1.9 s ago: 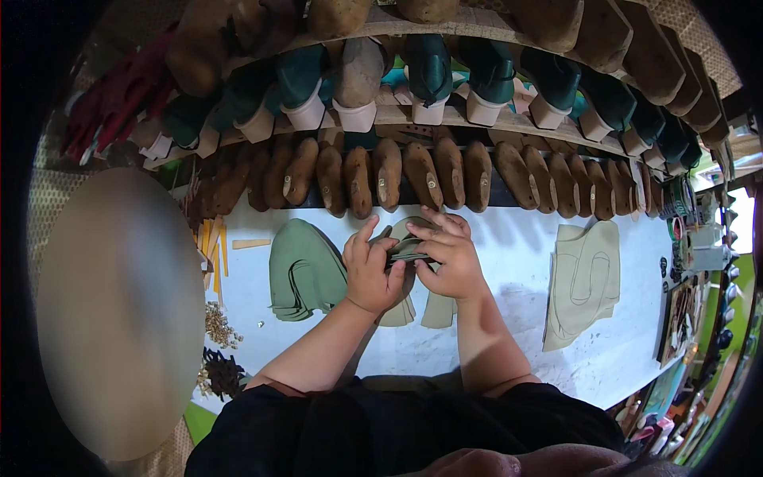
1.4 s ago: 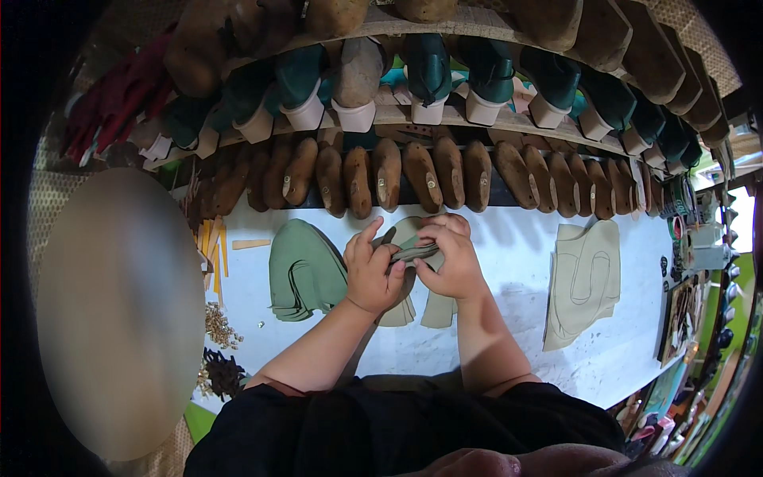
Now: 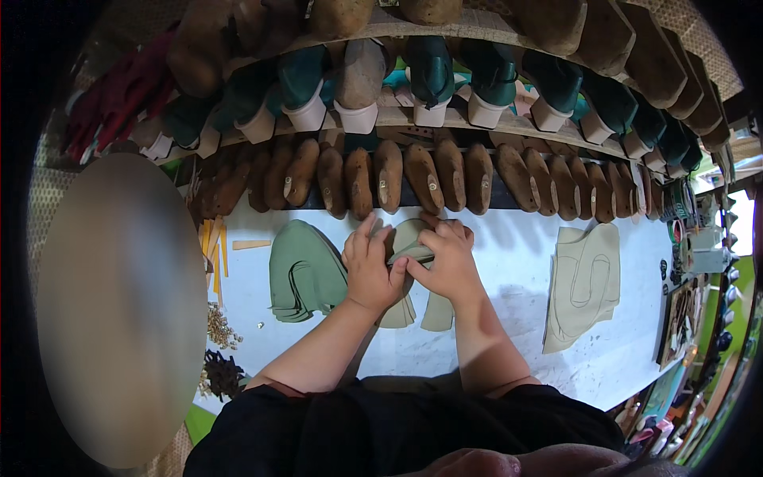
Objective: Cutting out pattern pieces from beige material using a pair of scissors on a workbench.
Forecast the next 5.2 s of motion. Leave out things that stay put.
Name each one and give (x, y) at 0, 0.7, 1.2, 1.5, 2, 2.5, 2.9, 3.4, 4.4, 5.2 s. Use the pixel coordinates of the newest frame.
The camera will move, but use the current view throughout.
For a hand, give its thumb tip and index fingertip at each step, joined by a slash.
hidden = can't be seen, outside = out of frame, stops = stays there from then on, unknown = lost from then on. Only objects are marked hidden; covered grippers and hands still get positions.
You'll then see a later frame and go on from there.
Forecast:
stack of beige U-shaped pieces: (412, 253) (414, 251) (414, 251) (416, 263) (404, 259) (400, 264) (419, 261) stops
left hand: (410, 259)/(395, 237) (409, 261)/(396, 234) (407, 255)/(390, 220) (408, 248)/(407, 225) (358, 337)/(348, 305) (302, 357)/(271, 334) unknown
right hand: (408, 263)/(422, 245) (412, 264)/(423, 253) (414, 250)/(426, 218) (418, 237)/(422, 220) (421, 234)/(421, 226) (406, 232)/(412, 213) (358, 227)/(358, 216) (316, 226)/(308, 212) (320, 238)/(314, 231) (327, 411)/(316, 400)

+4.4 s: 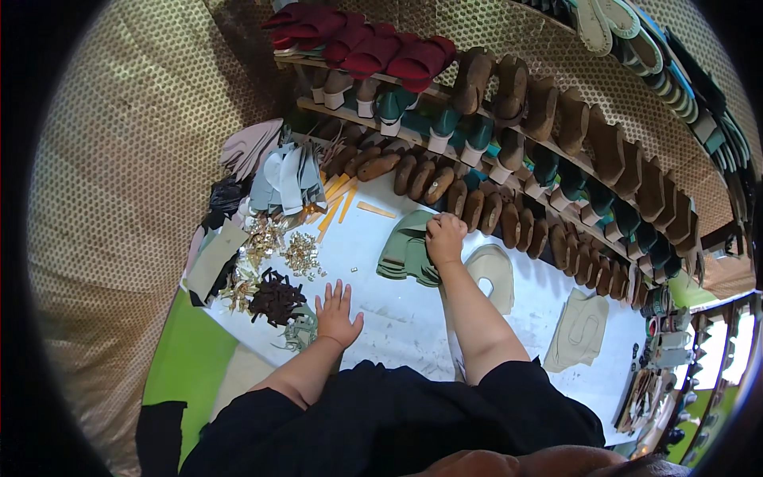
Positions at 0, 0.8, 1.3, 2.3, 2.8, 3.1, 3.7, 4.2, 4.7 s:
beige U-shaped cut piece: hidden hidden (380, 379) (381, 361) (407, 367) (423, 349) (398, 324) stops
right hand: (430, 232)/(430, 225) (428, 328)/(427, 315) (405, 371)/(402, 357) (398, 374)/(397, 364) (429, 399)/(432, 388) (459, 375)/(467, 360) (488, 399)/(501, 389) (453, 383)/(462, 368) (420, 352)/(427, 347)

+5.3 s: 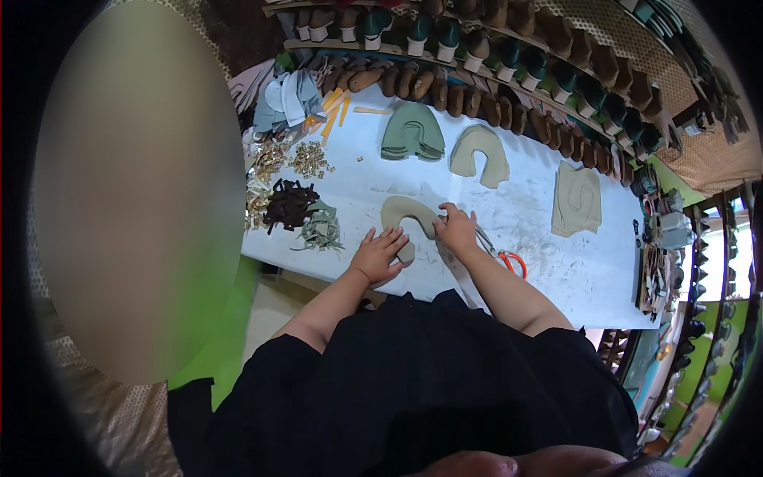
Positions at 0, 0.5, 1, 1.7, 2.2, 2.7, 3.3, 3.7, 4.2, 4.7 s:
beige U-shaped cut piece: (405, 210) (408, 213) (411, 212) (410, 212) (397, 224) (396, 224) (399, 225) (461, 165) (472, 142) (479, 140)
left hand: (401, 264)/(408, 239) (408, 263)/(414, 249) (408, 286)/(419, 259) (390, 255)/(377, 203) (386, 257)/(379, 197) (383, 260)/(379, 200) unknown
right hand: (435, 225)/(442, 209) (439, 231)/(440, 223) (438, 261)/(439, 235) (429, 248)/(433, 231) (403, 217)/(398, 207) (403, 213)/(401, 209) (408, 220)/(401, 210) (472, 171)/(469, 157) (485, 146)/(482, 125) (453, 155)/(467, 136)

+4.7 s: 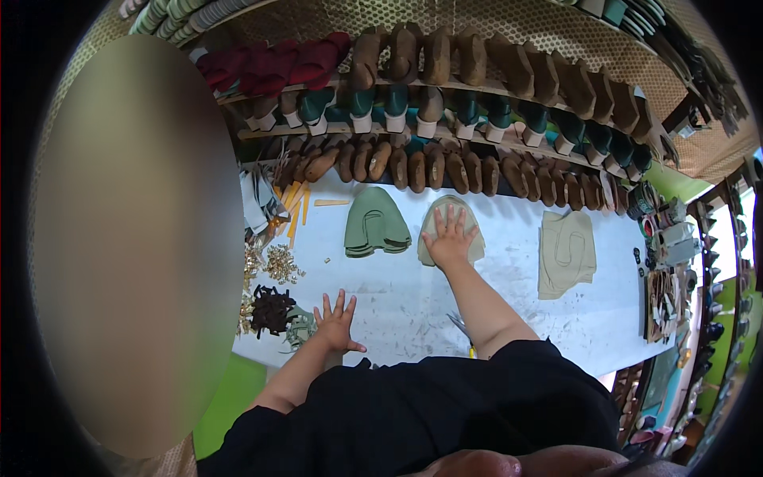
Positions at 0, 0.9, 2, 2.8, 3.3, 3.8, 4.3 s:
beige sheet with traced pattern: (566, 252) (569, 251) (577, 243) (394, 330) stops
scissors with red and yellow handles: (463, 330) (463, 330) (463, 330) (463, 330) (463, 330) (480, 332) (480, 326)
right hand: (425, 233)/(438, 209) (548, 274)/(563, 259) (557, 257)/(558, 255) (410, 356)/(397, 345) (399, 366)/(391, 349) (464, 346)/(462, 336) (511, 332)/(515, 309)

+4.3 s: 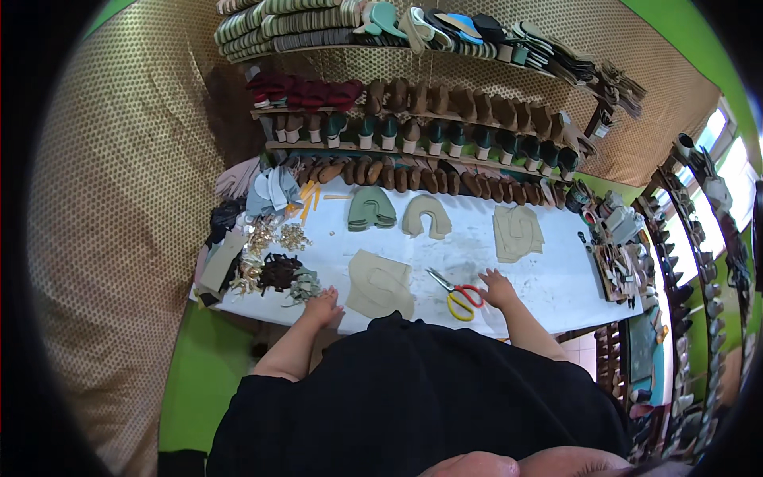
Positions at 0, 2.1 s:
left hand: (342, 310)/(334, 290) (361, 292)/(354, 283)
right hand: (481, 292)/(481, 274) (478, 305)/(471, 292)

